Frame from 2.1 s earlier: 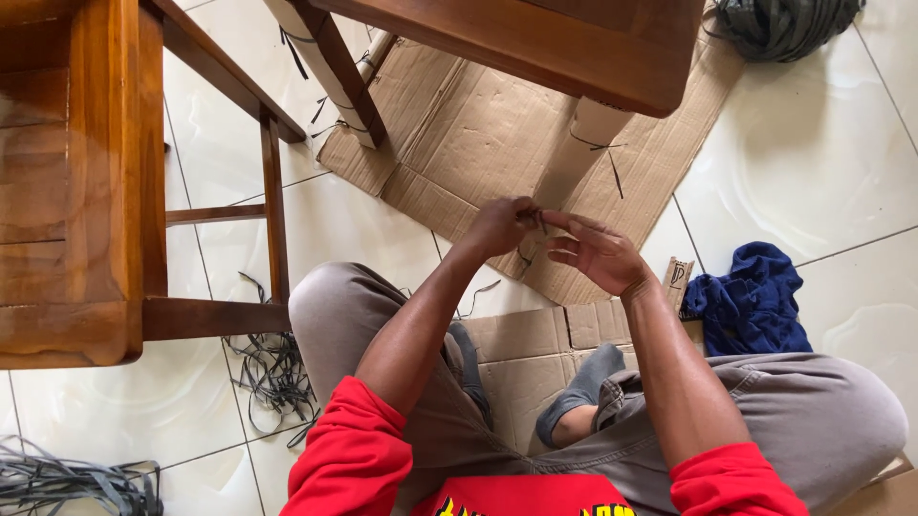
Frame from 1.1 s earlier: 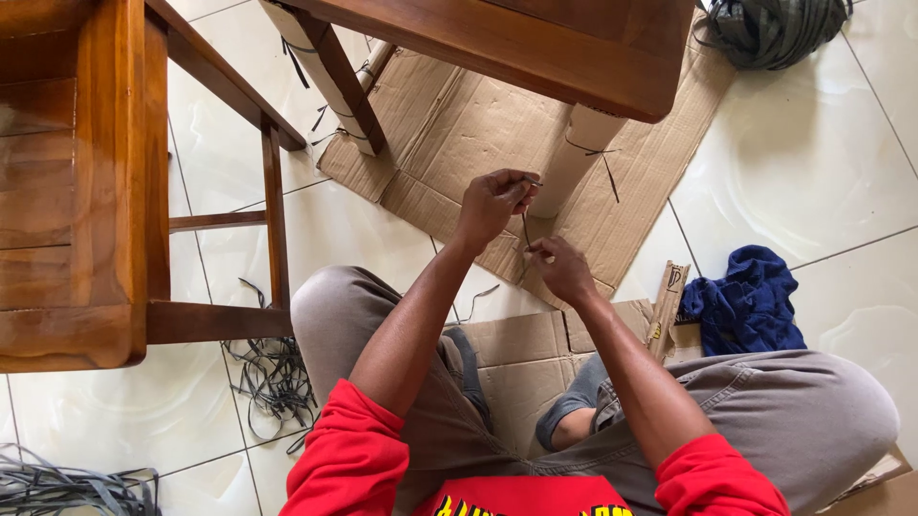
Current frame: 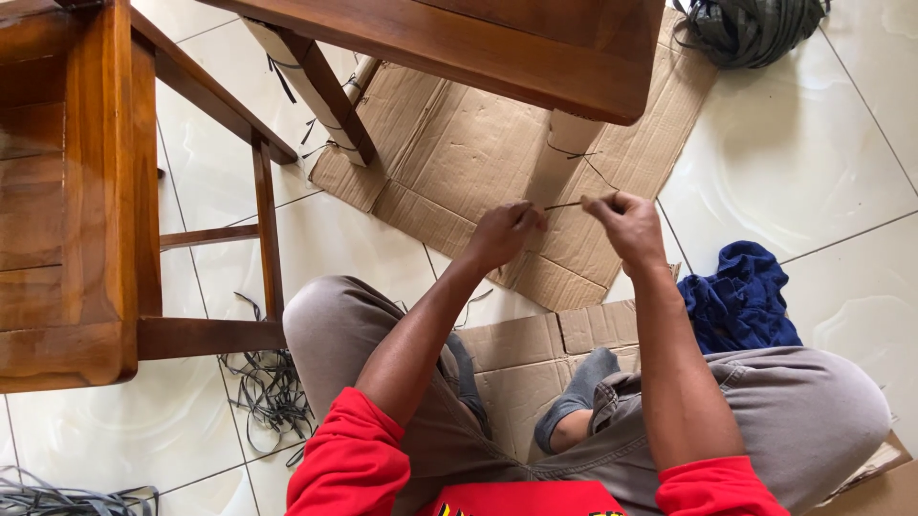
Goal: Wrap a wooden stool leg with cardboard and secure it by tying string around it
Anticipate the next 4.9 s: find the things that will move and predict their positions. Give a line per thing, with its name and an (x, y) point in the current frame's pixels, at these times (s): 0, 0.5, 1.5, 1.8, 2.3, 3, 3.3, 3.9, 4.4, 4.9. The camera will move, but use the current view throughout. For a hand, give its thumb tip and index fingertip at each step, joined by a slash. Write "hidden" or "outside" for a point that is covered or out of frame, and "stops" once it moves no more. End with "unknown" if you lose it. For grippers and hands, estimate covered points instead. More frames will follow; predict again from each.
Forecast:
short black plastic string: (562, 205) (551, 201) (576, 157) (565, 164) (553, 170) (540, 216) (540, 219) (538, 213) (537, 205) (538, 201)
left hand: (536, 214)/(540, 230) (523, 215)/(527, 222) (520, 167)/(528, 151) (524, 157)/(539, 141) (512, 177)/(509, 180) (533, 207)/(530, 211) (537, 210)/(533, 216) (546, 219)/(542, 222) (544, 234)/(545, 225) (541, 219)/(538, 217)
right hand: (584, 204)/(589, 209) (576, 208)/(576, 215) (586, 158)/(586, 159) (569, 153)/(567, 154) (574, 172)/(575, 177) (551, 225)/(547, 231) (546, 225)/(542, 231) (569, 225)/(567, 219) (541, 211)/(546, 208) (551, 214)/(545, 207)

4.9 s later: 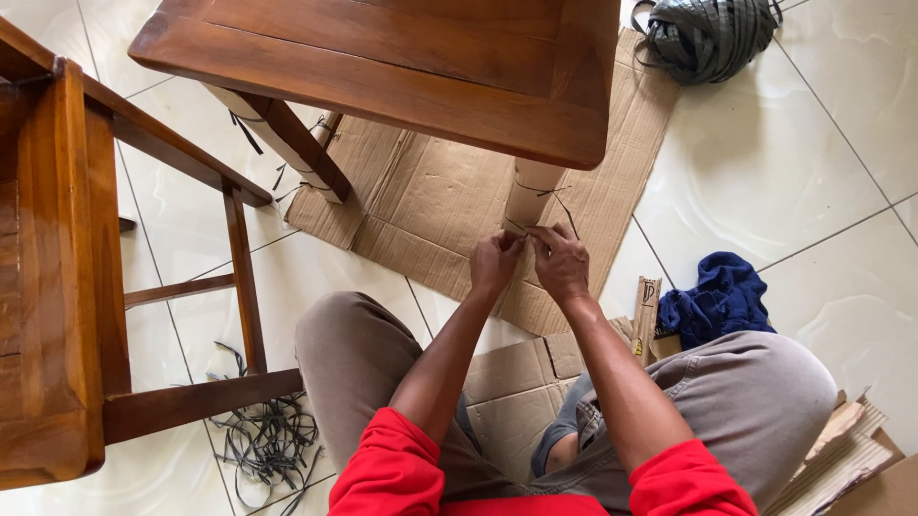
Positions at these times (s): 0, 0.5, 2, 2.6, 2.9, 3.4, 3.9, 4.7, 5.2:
right hand: (533, 239)/(526, 233) (539, 236)/(532, 232) (536, 236)/(532, 231) (538, 239)/(534, 235) (540, 238)/(535, 234) (554, 234)/(551, 230) (553, 215)/(552, 219) (550, 228)/(550, 226) (552, 229)/(551, 227)

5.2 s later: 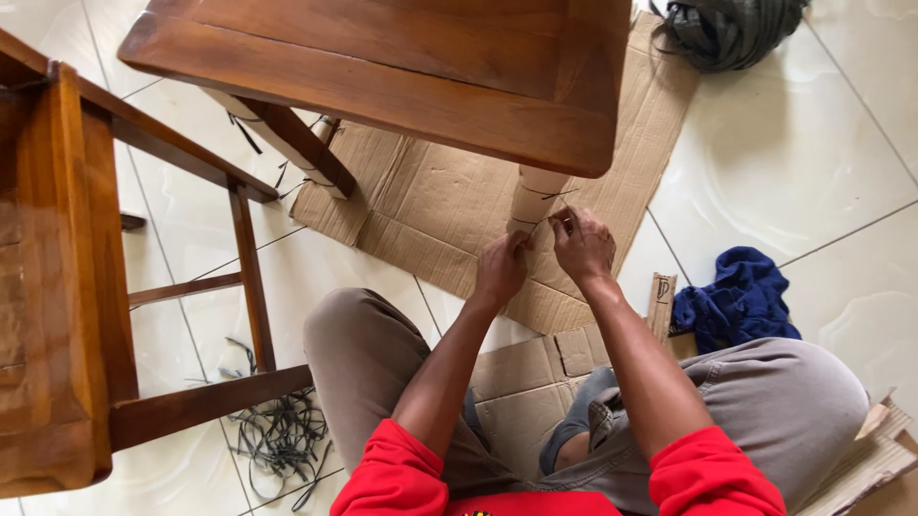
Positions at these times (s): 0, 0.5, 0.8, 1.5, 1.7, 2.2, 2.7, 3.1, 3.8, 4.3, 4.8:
left hand: (519, 248)/(528, 249) (541, 245)/(538, 239) (539, 241)/(539, 234) (535, 245)/(539, 240) (535, 242)/(534, 233) (536, 237)/(534, 237) (531, 226)/(528, 229) stops
right hand: (554, 222)/(553, 220) (542, 243)/(543, 238) (535, 244)/(535, 238) (544, 227)/(543, 230) (539, 231)/(539, 225) (544, 230)/(536, 227) (537, 232)/(531, 224) (541, 232)/(547, 229) (538, 230)/(534, 226) stops

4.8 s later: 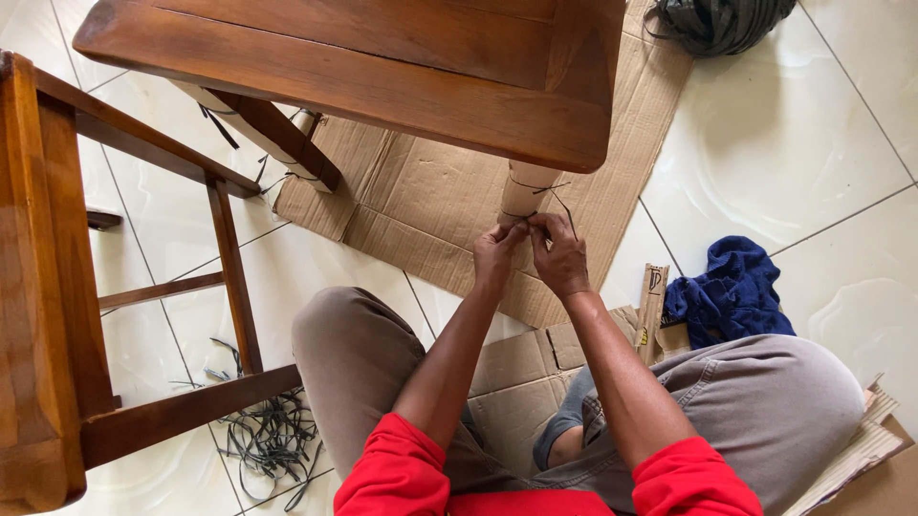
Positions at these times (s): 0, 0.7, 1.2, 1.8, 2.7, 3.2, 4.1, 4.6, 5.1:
short thin dark string: hidden hidden hidden hidden hidden hidden hidden (456, 329) (462, 298)
left hand: (526, 225)/(525, 226) (525, 224)/(524, 227) (522, 224)/(526, 227) (521, 225)/(525, 230) (532, 226)/(530, 235) (529, 223)/(521, 235) (501, 230)/(497, 237) (442, 275)/(444, 270) (456, 302)/(462, 278)
right hand: (533, 228)/(532, 221) (530, 227)/(532, 222) (542, 220)/(555, 211) (548, 216)/(563, 211) (539, 234)/(556, 231) (531, 242)/(547, 239) (521, 290)/(519, 283) (479, 344)/(473, 330) (480, 312)/(472, 306)

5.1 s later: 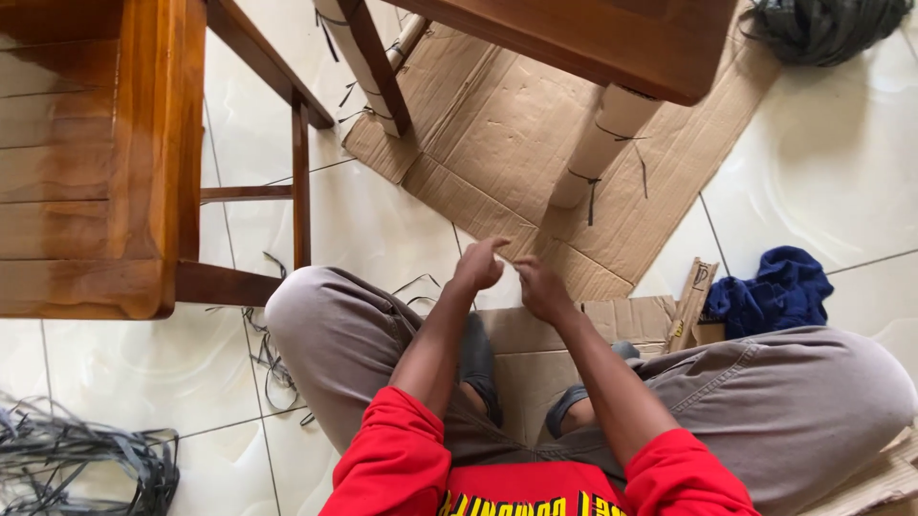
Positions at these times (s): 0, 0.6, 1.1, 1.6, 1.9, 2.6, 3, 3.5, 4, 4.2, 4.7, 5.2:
short thin dark string: (506, 261) (592, 233) (559, 239) (585, 237) (595, 207) hidden hidden (560, 219) (549, 241) (552, 241) (560, 238) (559, 238)
left hand: (500, 264)/(508, 244) (531, 229)/(533, 234) (550, 242)/(548, 243) (543, 227)/(543, 225) (543, 186)/(547, 185) (549, 188)/(556, 194) (544, 193)/(546, 194) (538, 220)/(534, 218) (546, 239)/(546, 236) (550, 242)/(549, 240) stops
right hand: (522, 276)/(514, 271) (648, 248)/(647, 242) (566, 248)/(567, 231) (632, 244)/(631, 253) (657, 226)/(656, 230) (580, 219)/(577, 218) (587, 208)/(582, 211) (585, 215)/(582, 217) (554, 255)/(556, 243) (553, 255)/(546, 261) (574, 235)/(578, 240) (566, 231)/(567, 236)

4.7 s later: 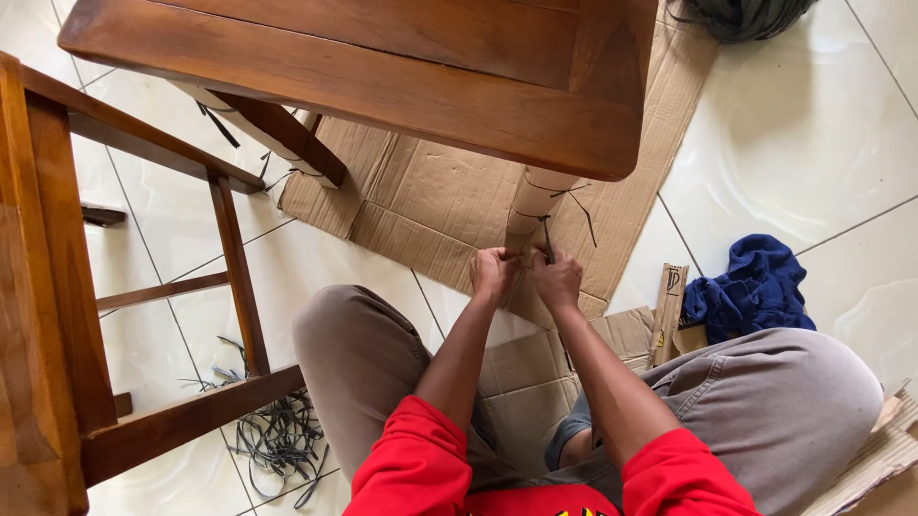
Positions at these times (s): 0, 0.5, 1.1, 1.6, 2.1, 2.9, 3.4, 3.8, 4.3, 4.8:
left hand: (515, 260)/(518, 258) (512, 265)/(517, 263) (523, 254)/(524, 247) (517, 241)/(522, 243) (529, 257)/(531, 250) (505, 243)/(507, 242) (506, 248)/(508, 246) (525, 252)/(521, 253) (515, 239)/(521, 242) (519, 237)/(519, 240)
right hand: (537, 249)/(544, 252) (528, 247)/(531, 250) (533, 250)/(537, 248) (532, 247)/(534, 253) (535, 245)/(539, 253) (552, 231)/(555, 235) (541, 249)/(533, 244) (533, 246)/(537, 245) (530, 242)/(532, 244) (534, 241)/(531, 239)

